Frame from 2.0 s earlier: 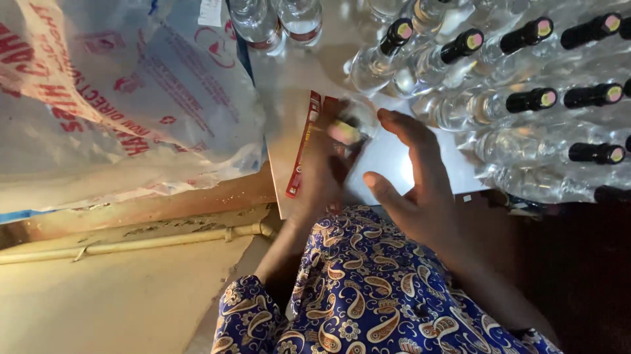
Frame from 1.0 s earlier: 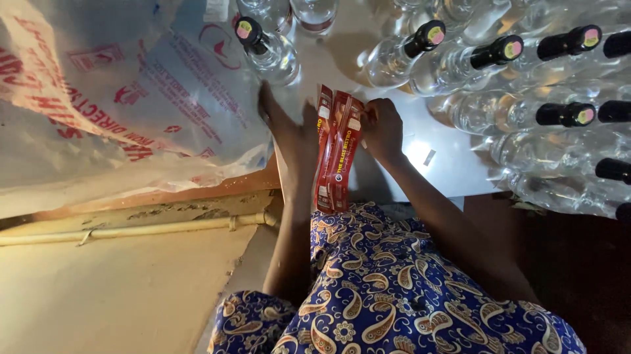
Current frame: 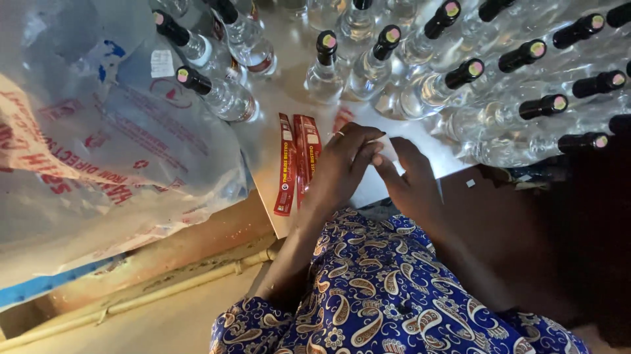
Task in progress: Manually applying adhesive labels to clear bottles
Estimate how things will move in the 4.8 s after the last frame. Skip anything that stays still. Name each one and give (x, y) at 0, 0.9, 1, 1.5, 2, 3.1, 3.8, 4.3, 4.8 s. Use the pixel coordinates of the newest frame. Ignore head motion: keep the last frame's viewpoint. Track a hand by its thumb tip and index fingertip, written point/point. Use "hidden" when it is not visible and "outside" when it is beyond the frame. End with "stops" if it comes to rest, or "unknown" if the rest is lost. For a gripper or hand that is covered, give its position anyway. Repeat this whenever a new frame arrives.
long red adhesive label: (353, 133) (396, 159) (374, 143) (346, 153) (394, 151) (409, 179) (394, 167) (429, 197) (440, 192)
left hand: (376, 143)/(381, 137) (394, 166)/(399, 153) (362, 133)/(360, 129) (287, 126)/(280, 125) (417, 175)/(411, 158) (419, 187)/(416, 177) (432, 194)/(439, 193) (410, 230)/(422, 244) (414, 202)/(417, 216)
right hand: (378, 156)/(383, 134) (391, 219)/(417, 168) (391, 205)/(401, 170) (398, 196)/(403, 174) (428, 173)/(437, 148) (440, 195)/(461, 170) (462, 209)/(466, 190) (461, 164)/(469, 153) (490, 173)/(492, 171)

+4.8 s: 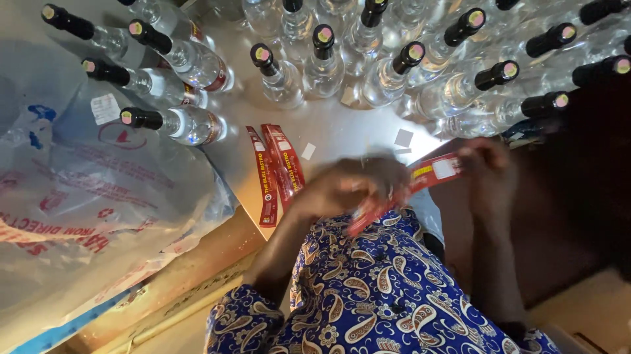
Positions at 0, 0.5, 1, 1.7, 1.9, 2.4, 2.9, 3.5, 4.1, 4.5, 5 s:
clear bottle with black cap: (385, 81) (387, 88) (370, 132) (379, 141) (382, 141) (382, 141) (379, 142) (370, 142) (358, 155) (357, 158) (423, 175)
long red adhesive label: (409, 182) (447, 169) (350, 169) (364, 167) (367, 166) (369, 163) (366, 164) (359, 162) (339, 168) (344, 170) (393, 201)
left hand: (379, 201)/(379, 217) (402, 94)/(388, 62) (381, 142)/(361, 115) (357, 171)/(346, 168) (354, 163)/(348, 168) (360, 162)/(351, 162) (361, 163)/(351, 164) (355, 160)/(349, 159) (339, 178)/(353, 184) (331, 164)/(346, 181) (374, 171)/(377, 187)
right hand: (462, 149)/(464, 147) (522, 210)/(542, 221) (427, 160)/(437, 161) (415, 162)/(421, 163) (409, 163)/(417, 159) (407, 156)/(411, 162) (402, 154)/(403, 158) (393, 152)/(389, 154) (360, 176)/(379, 150) (349, 124)/(359, 114) (482, 109)/(448, 109)

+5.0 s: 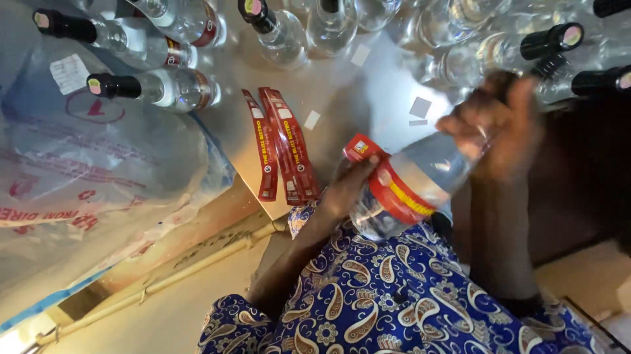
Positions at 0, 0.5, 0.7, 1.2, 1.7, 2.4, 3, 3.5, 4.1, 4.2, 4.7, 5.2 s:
clear bottle with black cap: (434, 167) (477, 225) (472, 228) (473, 233) (471, 229) (465, 230) (402, 175) (205, 72) (205, 63) stops
long red adhesive label: (396, 192) (428, 225) (427, 225) (427, 230) (422, 225) (417, 227) hidden hidden hidden hidden hidden hidden
left hand: (378, 154)/(381, 172) (422, 244)/(418, 226) (426, 243)/(417, 231) (427, 236)/(415, 226) (428, 223)/(423, 195) (395, 232)/(425, 201) (396, 205)/(384, 139) (220, 79)/(182, 65) (213, 71)/(169, 60) (210, 91)/(174, 79) (256, 118)/(247, 100) (248, 117)/(245, 99)
right hand: (517, 89)/(474, 87) outside/(625, 205) outside/(615, 215) (605, 234)/(607, 226) (599, 251)/(605, 244) (593, 251)/(599, 240) (372, 171)/(396, 168) (298, 145)/(297, 125) (255, 106)/(256, 100) (248, 91)/(259, 91) (272, 106)/(275, 101) (286, 105)/(280, 104)

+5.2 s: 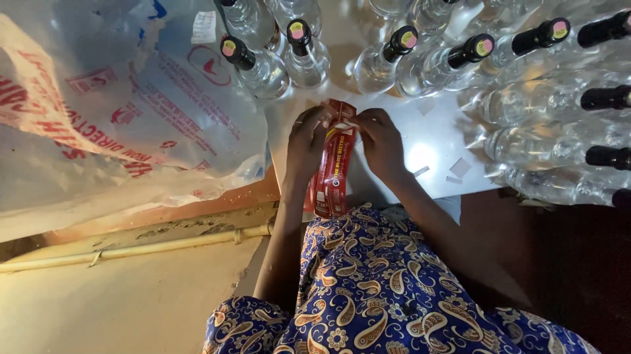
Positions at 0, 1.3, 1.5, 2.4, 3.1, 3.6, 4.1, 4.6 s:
long red adhesive label: (338, 157) (439, 171) (464, 190) (444, 178) (472, 223) (468, 219) (429, 172) (414, 173)
left hand: (324, 122)/(328, 105) (429, 178)/(431, 173) (452, 201)/(455, 195) (491, 214)/(490, 203) (487, 221)/(497, 222) (470, 216)/(470, 213) (478, 226)/(489, 236) (414, 146)/(421, 147)
right hand: (360, 124)/(354, 121) (464, 230)/(478, 220) (423, 240)/(457, 192) (526, 221)/(532, 193) (489, 232)/(510, 209) (561, 234)/(564, 225) (483, 247)/(489, 226) (459, 247)/(462, 235)

